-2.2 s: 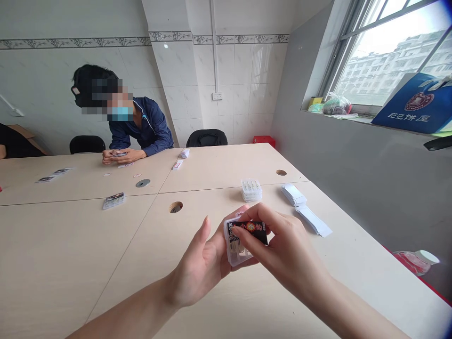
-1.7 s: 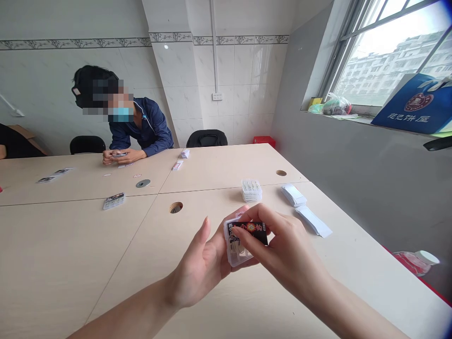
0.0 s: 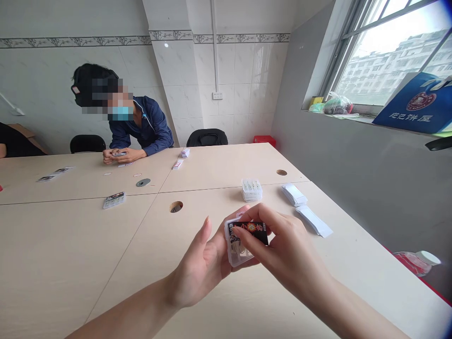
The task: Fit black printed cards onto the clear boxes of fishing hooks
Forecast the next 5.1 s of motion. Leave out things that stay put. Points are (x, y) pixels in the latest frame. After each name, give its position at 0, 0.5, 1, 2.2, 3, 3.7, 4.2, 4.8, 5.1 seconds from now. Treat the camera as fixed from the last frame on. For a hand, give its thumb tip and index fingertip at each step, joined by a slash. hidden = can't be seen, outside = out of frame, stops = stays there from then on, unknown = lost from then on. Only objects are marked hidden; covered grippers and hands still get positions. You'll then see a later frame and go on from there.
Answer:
clear plastic box of fishing hooks: (239, 243) (238, 243) (238, 244) (238, 242) (237, 241) (236, 240) (235, 237) (232, 239) (230, 237)
black printed card: (249, 232) (248, 231) (248, 232) (247, 231) (245, 231) (244, 231) (240, 229) (236, 231) (233, 227)
left hand: (212, 214)/(252, 206) (212, 214)/(252, 206) (212, 214)/(252, 207) (210, 214)/(250, 206) (210, 214)/(249, 208) (210, 212)/(250, 207) (210, 211)/(247, 207) (220, 220)/(245, 209) (216, 222)/(240, 206)
right hand: (243, 230)/(240, 229) (242, 230)/(241, 230) (243, 231)/(240, 229) (243, 235)/(241, 231) (243, 234)/(240, 229) (242, 235)/(239, 229) (242, 237)/(237, 227) (243, 243)/(239, 238) (241, 240)/(244, 239)

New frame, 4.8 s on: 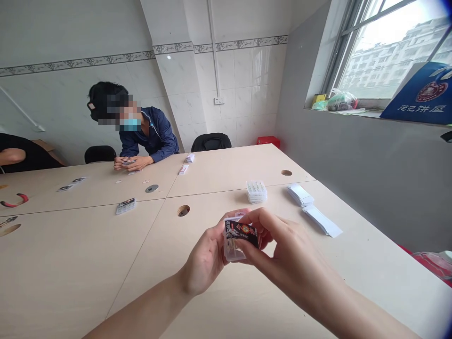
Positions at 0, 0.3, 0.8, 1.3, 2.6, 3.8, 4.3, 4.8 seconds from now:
left hand: (225, 221)/(249, 210) (221, 223)/(244, 207) (216, 212)/(244, 207) (219, 213)/(240, 204) (220, 213)/(243, 205) (219, 212)/(246, 209) stops
right hand: (247, 242)/(243, 238) (246, 239)/(249, 239) (247, 232)/(256, 243) (243, 229)/(251, 242) (242, 220)/(251, 236) (241, 224)/(250, 232) stops

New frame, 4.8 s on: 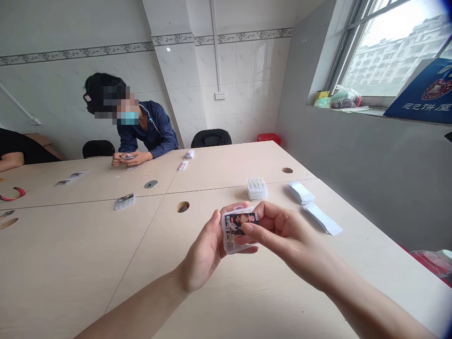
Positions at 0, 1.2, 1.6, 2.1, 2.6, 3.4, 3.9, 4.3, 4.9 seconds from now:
left hand: (219, 209)/(249, 204) (222, 212)/(244, 203) (222, 211)/(246, 205) (218, 210)/(247, 205) (218, 208)/(243, 203) (213, 209)/(242, 200) (223, 224)/(243, 201) (224, 225)/(245, 204) (218, 210)/(244, 207)
right hand: (244, 222)/(251, 231) (244, 220)/(251, 232) (245, 220)/(257, 234) (247, 221)/(258, 235) (249, 224)/(252, 234) (252, 222)/(247, 230) stops

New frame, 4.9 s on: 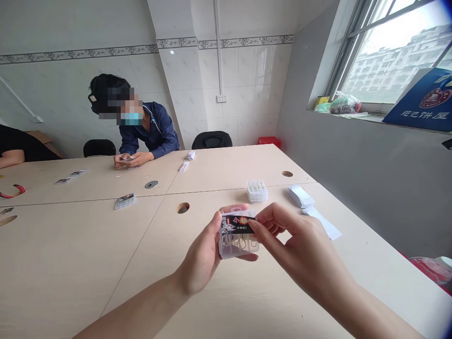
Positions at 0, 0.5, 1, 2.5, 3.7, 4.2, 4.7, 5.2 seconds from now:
right hand: (255, 223)/(260, 236) (259, 229)/(258, 238) (262, 238)/(259, 252) (260, 217)/(266, 232) (260, 217)/(265, 231) stops

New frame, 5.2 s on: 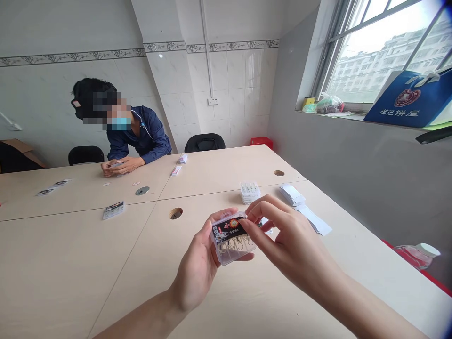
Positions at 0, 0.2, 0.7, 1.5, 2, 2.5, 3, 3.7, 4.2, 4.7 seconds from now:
clear plastic box of fishing hooks: (233, 239) (232, 239) (231, 234) (232, 234) (231, 232) (229, 228) (199, 216) (194, 215) (207, 215) (214, 223)
black printed card: (230, 230) (229, 229) (227, 233) (229, 238) (231, 238) (231, 243) (242, 219) (236, 219) (238, 228) (246, 236)
left hand: (210, 219)/(235, 210) (210, 219)/(234, 211) (210, 218)/(232, 207) (207, 222)/(231, 207) (207, 221)/(229, 204) (208, 213)/(229, 202) (224, 220)/(200, 188) (218, 217)/(193, 183) (226, 221)/(208, 187) (233, 229)/(217, 192)
right hand: (248, 221)/(252, 233) (245, 226)/(253, 235) (241, 237)/(249, 252) (245, 250)/(245, 261) (249, 244)/(253, 258) (249, 236)/(257, 255) (249, 222)/(262, 226) (251, 215)/(258, 224) (246, 221)/(262, 220) (246, 231)/(244, 230)

